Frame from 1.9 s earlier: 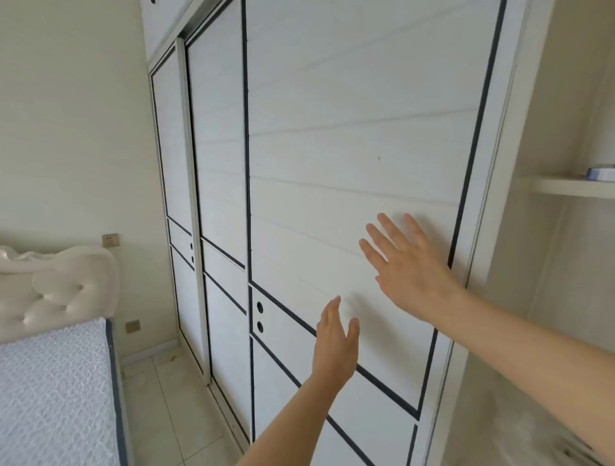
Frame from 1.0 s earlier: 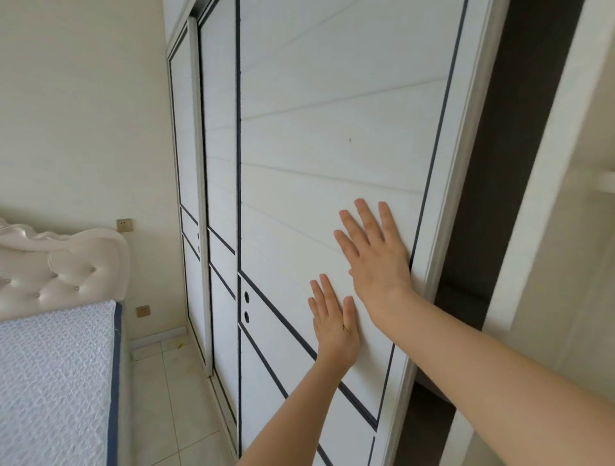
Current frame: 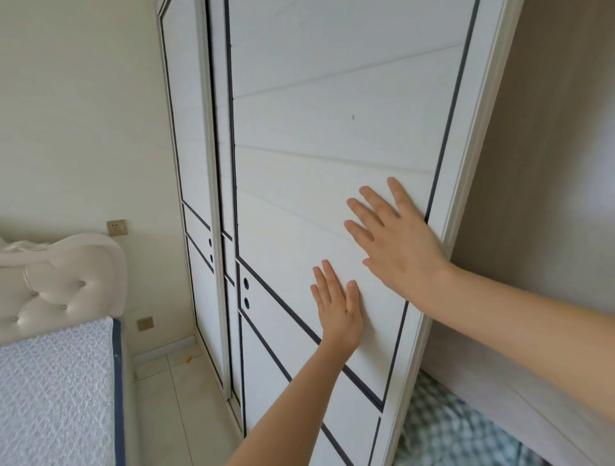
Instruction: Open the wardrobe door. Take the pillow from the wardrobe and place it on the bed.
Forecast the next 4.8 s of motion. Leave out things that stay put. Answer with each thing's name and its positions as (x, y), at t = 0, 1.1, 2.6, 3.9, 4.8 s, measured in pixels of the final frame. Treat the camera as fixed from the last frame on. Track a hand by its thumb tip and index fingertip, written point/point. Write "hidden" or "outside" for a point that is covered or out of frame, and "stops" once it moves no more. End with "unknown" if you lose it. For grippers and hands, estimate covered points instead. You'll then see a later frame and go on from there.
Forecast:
white sliding wardrobe door with black trim: (322, 221) (266, 193) (258, 221) stops
pale pink pillow with blue quilted panel: (519, 399) (519, 399) (519, 399) (497, 315) outside
left hand: (348, 280)/(325, 259) (279, 239)/(265, 224) (379, 332)/(385, 325) (467, 313)/(443, 310) (524, 280)/(472, 257)
right hand: (357, 256)/(341, 211) (276, 220)/(263, 188) (448, 326)/(446, 308) (495, 311)/(515, 304) (578, 308)/outside

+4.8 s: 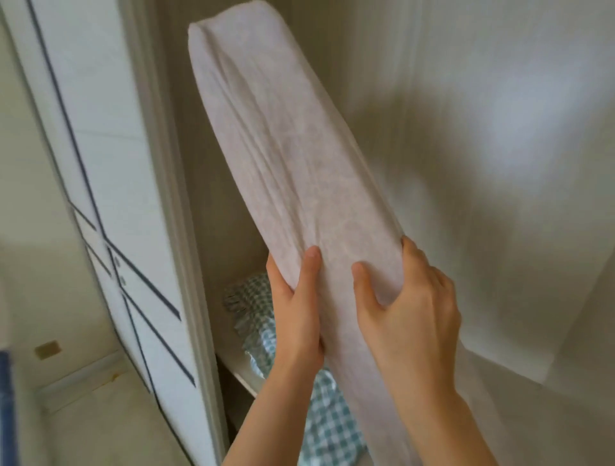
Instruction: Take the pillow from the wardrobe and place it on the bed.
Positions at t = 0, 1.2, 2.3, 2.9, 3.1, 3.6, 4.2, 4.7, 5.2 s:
pale pink pillow with blue quilted panel: (346, 259) outside outside outside outside outside outside outside outside

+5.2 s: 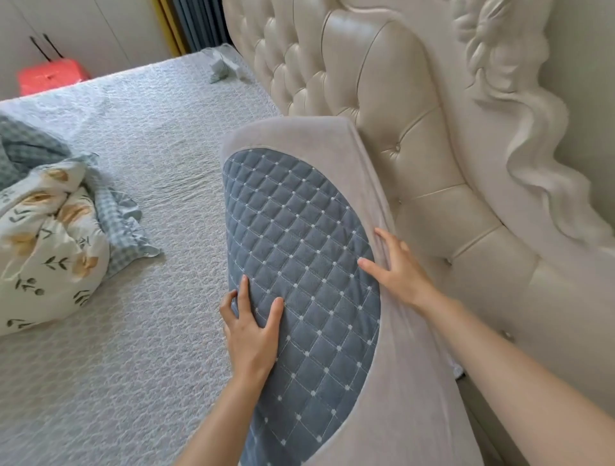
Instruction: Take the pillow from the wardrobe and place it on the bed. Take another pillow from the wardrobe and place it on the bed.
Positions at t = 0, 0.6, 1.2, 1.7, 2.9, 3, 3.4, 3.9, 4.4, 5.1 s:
pale pink pillow with blue quilted panel: (322, 303) (321, 270) (319, 264) (317, 254) (311, 244) (314, 248) (314, 248) (314, 248) (314, 248) hidden
left hand: (278, 299)/(244, 273) (296, 276)/(269, 266) (304, 284)/(273, 279) (308, 285)/(275, 291) (312, 318)/(294, 305) (309, 325)/(300, 313) (270, 408)/(273, 397) outside outside unknown
right hand: (360, 259)/(375, 227) (336, 246)/(345, 219) (391, 313)/(409, 295) (378, 324)/(407, 331) (371, 332)/(389, 333) (373, 340)/(390, 335) (354, 393)/(352, 371) outside outside unknown

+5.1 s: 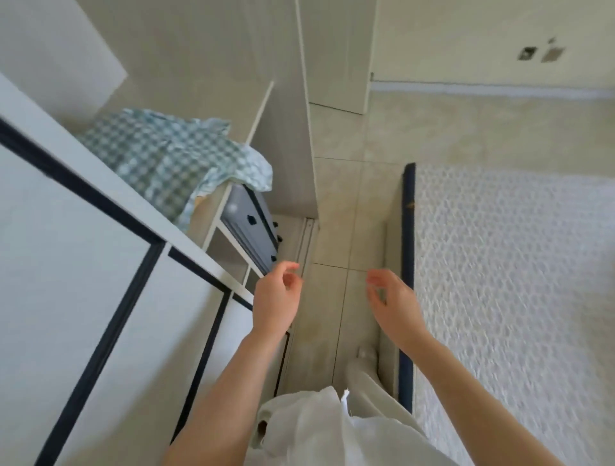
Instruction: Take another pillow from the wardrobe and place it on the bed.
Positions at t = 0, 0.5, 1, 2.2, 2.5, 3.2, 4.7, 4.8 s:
floral pillow with green checked back and ruffle: (163, 159) (163, 159) (163, 159) (168, 88) (166, 90) (140, 50) (289, 54) (295, 63)
left hand: (295, 276)/(298, 267) (258, 216)/(254, 209) (210, 193)/(162, 175) (216, 220)/(169, 185) (199, 205)/(174, 187) (162, 148)/(139, 130) (304, 124)/(290, 178) (319, 124)/(311, 182)
right hand: (369, 288)/(365, 275) (319, 184)/(311, 178) (210, 140)/(201, 136) (241, 117)/(209, 105) (224, 143)/(183, 125) (176, 124)/(141, 115) (245, 6)/(250, 1) (248, 14)/(249, 21)

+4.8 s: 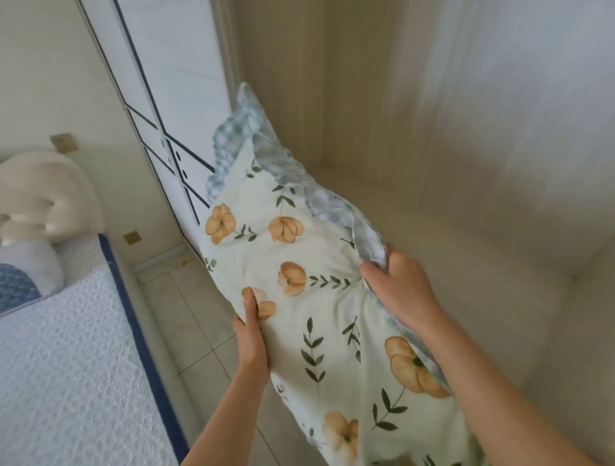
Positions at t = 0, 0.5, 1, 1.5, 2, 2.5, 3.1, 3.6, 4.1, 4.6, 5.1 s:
floral pillow with green checked back and ruffle: (327, 312) (232, 358) (149, 358) (116, 344) (112, 297) (106, 273) (72, 253) (58, 249) (42, 263) (5, 289) outside
left hand: (248, 291)/(251, 304) (157, 349)/(115, 346) (66, 337)/outside (38, 326)/outside (46, 266)/outside (43, 233)/(2, 229) (3, 211)/outside outside outside outside outside
right hand: (367, 262)/(369, 267) (242, 318)/(255, 261) (148, 305)/(158, 257) (98, 285)/(104, 249) (100, 236)/(99, 211) (93, 214)/(90, 197) (46, 187)/(44, 179) (26, 177)/(20, 173) (2, 189)/outside outside outside

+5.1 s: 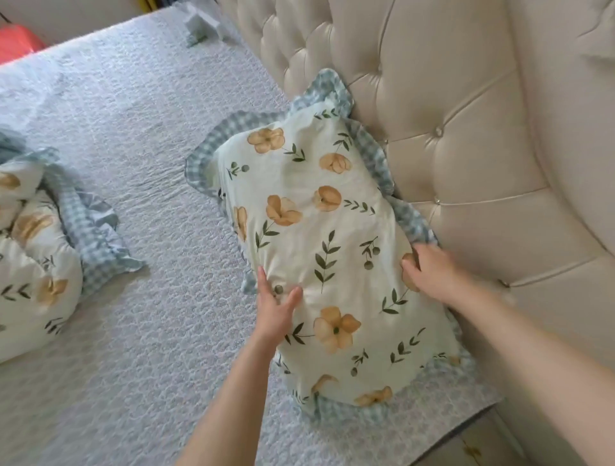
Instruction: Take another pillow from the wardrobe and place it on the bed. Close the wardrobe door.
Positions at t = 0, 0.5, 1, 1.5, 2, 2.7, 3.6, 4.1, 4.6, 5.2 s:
floral pillow with green checked back and ruffle: (322, 245) (325, 239) (325, 233) (326, 224) (326, 224) (326, 224) hidden hidden hidden hidden
left hand: (304, 286)/(260, 264) (314, 277)/(284, 277) (317, 270)/(281, 275) (320, 336)/(308, 315) outside unknown
right hand: (403, 255)/(411, 255) (402, 253)/(430, 239) (412, 259)/(433, 231) (413, 306)/(424, 272) (422, 436)/(399, 403) outside unknown

